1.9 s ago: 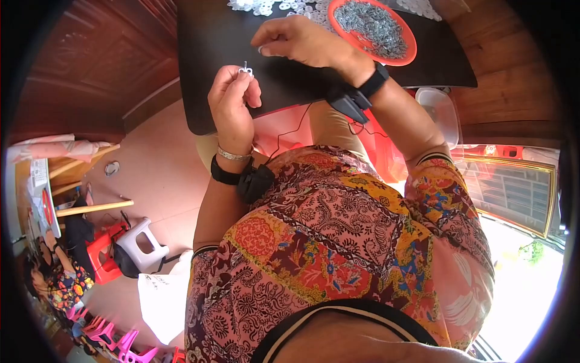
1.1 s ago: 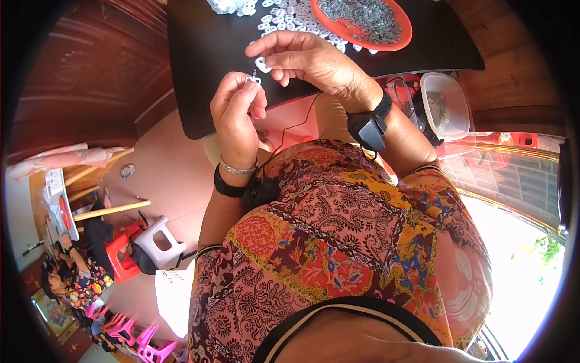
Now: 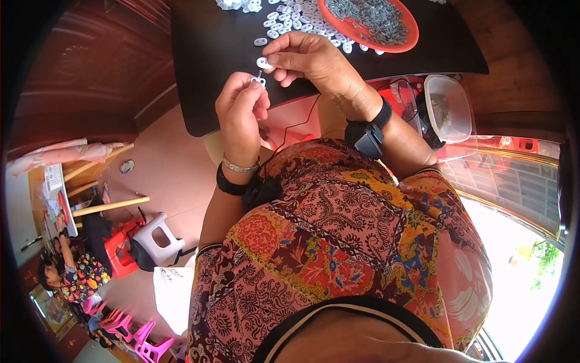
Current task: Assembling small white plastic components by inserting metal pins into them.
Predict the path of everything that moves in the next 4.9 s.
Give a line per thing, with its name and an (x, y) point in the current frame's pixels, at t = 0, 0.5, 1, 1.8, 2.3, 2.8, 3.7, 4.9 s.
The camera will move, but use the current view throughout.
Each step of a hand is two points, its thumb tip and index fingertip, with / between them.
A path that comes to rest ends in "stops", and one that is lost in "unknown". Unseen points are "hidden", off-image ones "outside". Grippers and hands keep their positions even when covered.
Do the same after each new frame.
small white plastic insert: (258, 81) (262, 81) (261, 81) (262, 82) (263, 82) (263, 82) (266, 79) (271, 80)
white oval plastic shell: (265, 64) (263, 69) (265, 66) (265, 67) (265, 67) (264, 67) (268, 77) (273, 79)
right hand: (273, 57)/(265, 55) (271, 65)/(264, 62) (273, 63)/(265, 59) (272, 61)/(265, 60) (273, 63)/(266, 61) (271, 66)/(266, 62) (268, 93)/(266, 73) (271, 89)/(266, 73)

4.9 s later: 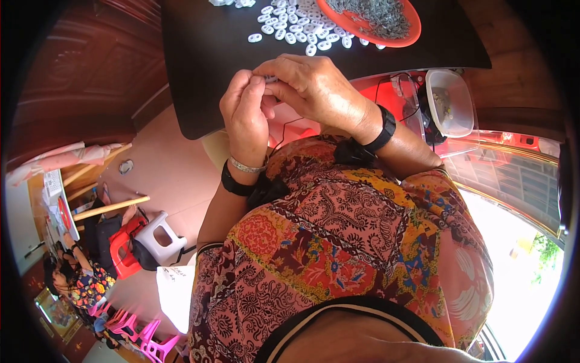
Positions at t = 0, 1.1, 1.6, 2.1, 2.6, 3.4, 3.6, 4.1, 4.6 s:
left hand: (257, 76)/(269, 88) (265, 75)/(273, 87) (266, 74)/(276, 85) (269, 76)/(277, 89) (266, 77)/(276, 87) (268, 78)/(277, 87) (269, 77)/(279, 87) (268, 77)/(277, 86) (264, 75)/(275, 85)

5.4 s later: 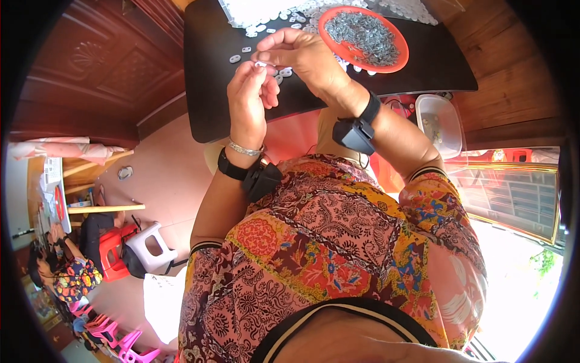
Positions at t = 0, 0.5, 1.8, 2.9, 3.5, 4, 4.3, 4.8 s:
small white plastic insert: (261, 64) (269, 78) (274, 80) stops
thin metal pin: hidden hidden hidden hidden (276, 73) (276, 74) (277, 75) (263, 74)
left hand: (260, 68)/(271, 75) (270, 80)/(275, 90) (273, 82)/(277, 92) (269, 80)/(275, 91) (274, 81)/(279, 91) (276, 82)/(281, 91) unknown
right hand: (263, 55)/(261, 50) (277, 73)/(275, 73) (354, 47)/(360, 46) (361, 25)/(360, 22) (274, 67)/(282, 75) (276, 69)/(283, 76) (278, 69)/(285, 76) (275, 72)/(287, 72)

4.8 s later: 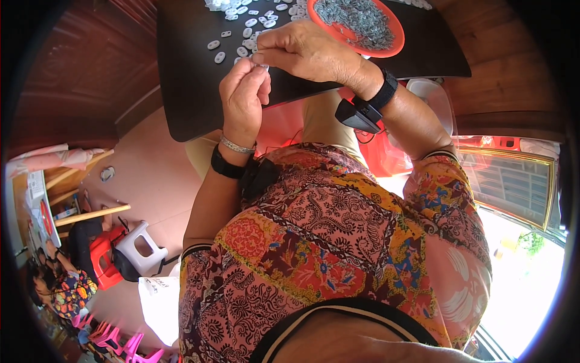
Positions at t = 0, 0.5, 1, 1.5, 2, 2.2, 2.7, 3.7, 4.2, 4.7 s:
small white plastic insert: (263, 66) (222, 68) (217, 68) (221, 68) (231, 71) (233, 70) (243, 69) (247, 69) stops
thin metal pin: (246, 61) (231, 61) (215, 63) (219, 63) (227, 64) (229, 64) (243, 62) (247, 64) stops
white oval plastic shell: hidden (262, 67) (258, 64) (254, 59) (240, 67) (243, 67) (250, 52) (249, 58) stops
left hand: (260, 66)/(267, 78) (220, 69)/(231, 75) (213, 72)/(223, 78) (218, 71)/(227, 77) (222, 73)/(235, 77) (225, 72)/(237, 76) (240, 72)/(248, 78) (246, 71)/(251, 82) unknown
right hand: (260, 57)/(273, 57) (257, 48)/(268, 44) (264, 65)/(263, 57) (257, 63)/(249, 56) (247, 61)/(245, 61) (250, 61)/(248, 61) (260, 50)/(255, 46) (258, 54)/(253, 51) stops

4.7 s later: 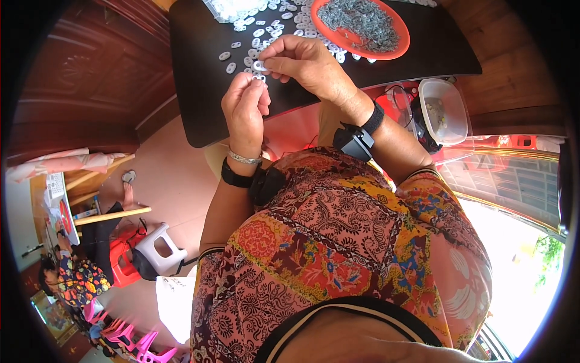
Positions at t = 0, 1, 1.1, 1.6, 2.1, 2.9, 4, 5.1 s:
small white plastic insert: (259, 78) hidden hidden (263, 76) outside (228, 0) (229, 5) (230, 10)
white oval plastic shell: (260, 66) (260, 66) (260, 66) (260, 65) outside outside (230, 0) (232, 8)
right hand: (268, 62)/(263, 61) (270, 66)/(263, 61) (269, 66)/(263, 61) (270, 63)/(266, 59) outside outside (238, 1)/outside (232, 17)/(225, 2)

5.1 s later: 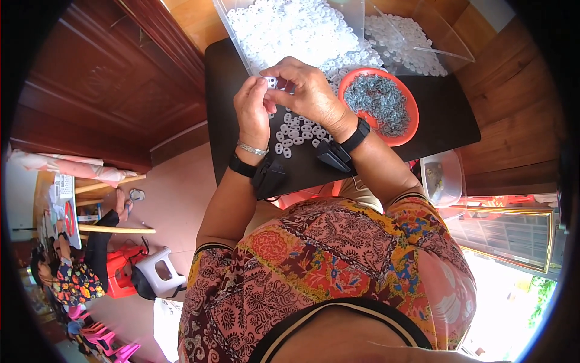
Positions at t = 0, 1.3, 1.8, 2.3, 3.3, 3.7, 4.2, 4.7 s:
left hand: (261, 79)/(271, 84) (259, 84)/(265, 98) (257, 82)/(266, 92) (265, 81)/(272, 86) (269, 84)/(275, 89) (265, 82)/(270, 88) (267, 83)/(272, 91) (269, 84)/(273, 93)
right hand: (270, 92)/(266, 75) (269, 97)/(267, 88) (267, 95)/(266, 88) (270, 94)/(261, 74) (285, 85)/(264, 58) (273, 95)/(268, 75) (272, 97)/(280, 86) (273, 98)/(282, 89)

